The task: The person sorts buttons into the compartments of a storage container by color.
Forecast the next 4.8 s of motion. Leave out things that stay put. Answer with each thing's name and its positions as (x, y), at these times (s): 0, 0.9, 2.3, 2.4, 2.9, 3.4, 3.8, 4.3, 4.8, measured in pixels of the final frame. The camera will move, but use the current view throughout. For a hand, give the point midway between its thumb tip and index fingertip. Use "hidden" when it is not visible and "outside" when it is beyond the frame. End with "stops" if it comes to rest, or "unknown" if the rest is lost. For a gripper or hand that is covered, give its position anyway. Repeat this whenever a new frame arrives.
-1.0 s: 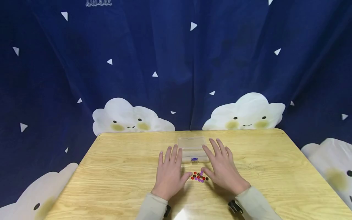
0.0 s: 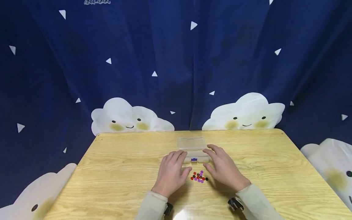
left hand: (190, 160) (198, 159) (204, 157) (203, 157) (195, 156) (188, 158) (186, 161) (186, 167) (191, 172)
right hand: (205, 156) (210, 151) (208, 147) (208, 146) (206, 152) (208, 152) stops

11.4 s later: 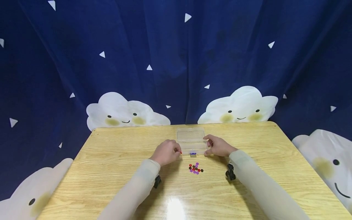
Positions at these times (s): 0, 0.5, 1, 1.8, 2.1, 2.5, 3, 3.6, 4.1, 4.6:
red button: (181, 153) (186, 149) (190, 147) (198, 145) (198, 145) (196, 150) stops
left hand: (182, 153) (186, 150) (191, 147) (198, 145) (199, 145) (198, 145) (197, 146) (200, 159) (193, 167) (192, 169)

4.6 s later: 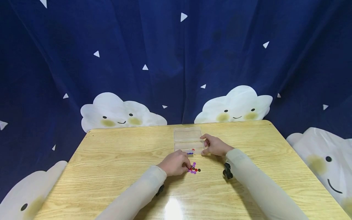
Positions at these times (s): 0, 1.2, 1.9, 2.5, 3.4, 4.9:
purple button: (189, 170) (190, 171) (190, 171) (190, 170) (187, 161) (184, 141)
left hand: (190, 169) (190, 173) (191, 174) (191, 171) (189, 161) (185, 140)

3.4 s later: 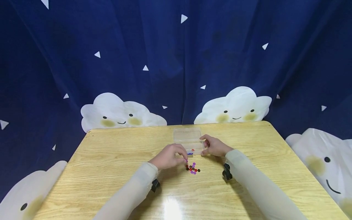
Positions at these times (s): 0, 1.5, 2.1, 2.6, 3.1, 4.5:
purple button: (186, 161) (184, 141) (184, 143) stops
left hand: (189, 161) (185, 140) (185, 141) (184, 140) (185, 144) (189, 168)

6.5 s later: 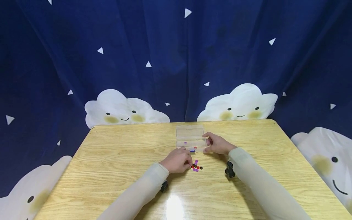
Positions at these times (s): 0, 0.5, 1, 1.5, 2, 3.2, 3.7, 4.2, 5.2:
black button: (191, 166) (191, 165) (188, 161) (187, 157) (181, 146) (182, 144) (186, 144) stops
left hand: (192, 167) (191, 165) (189, 160) (188, 157) (182, 147) (184, 144) (186, 144) stops

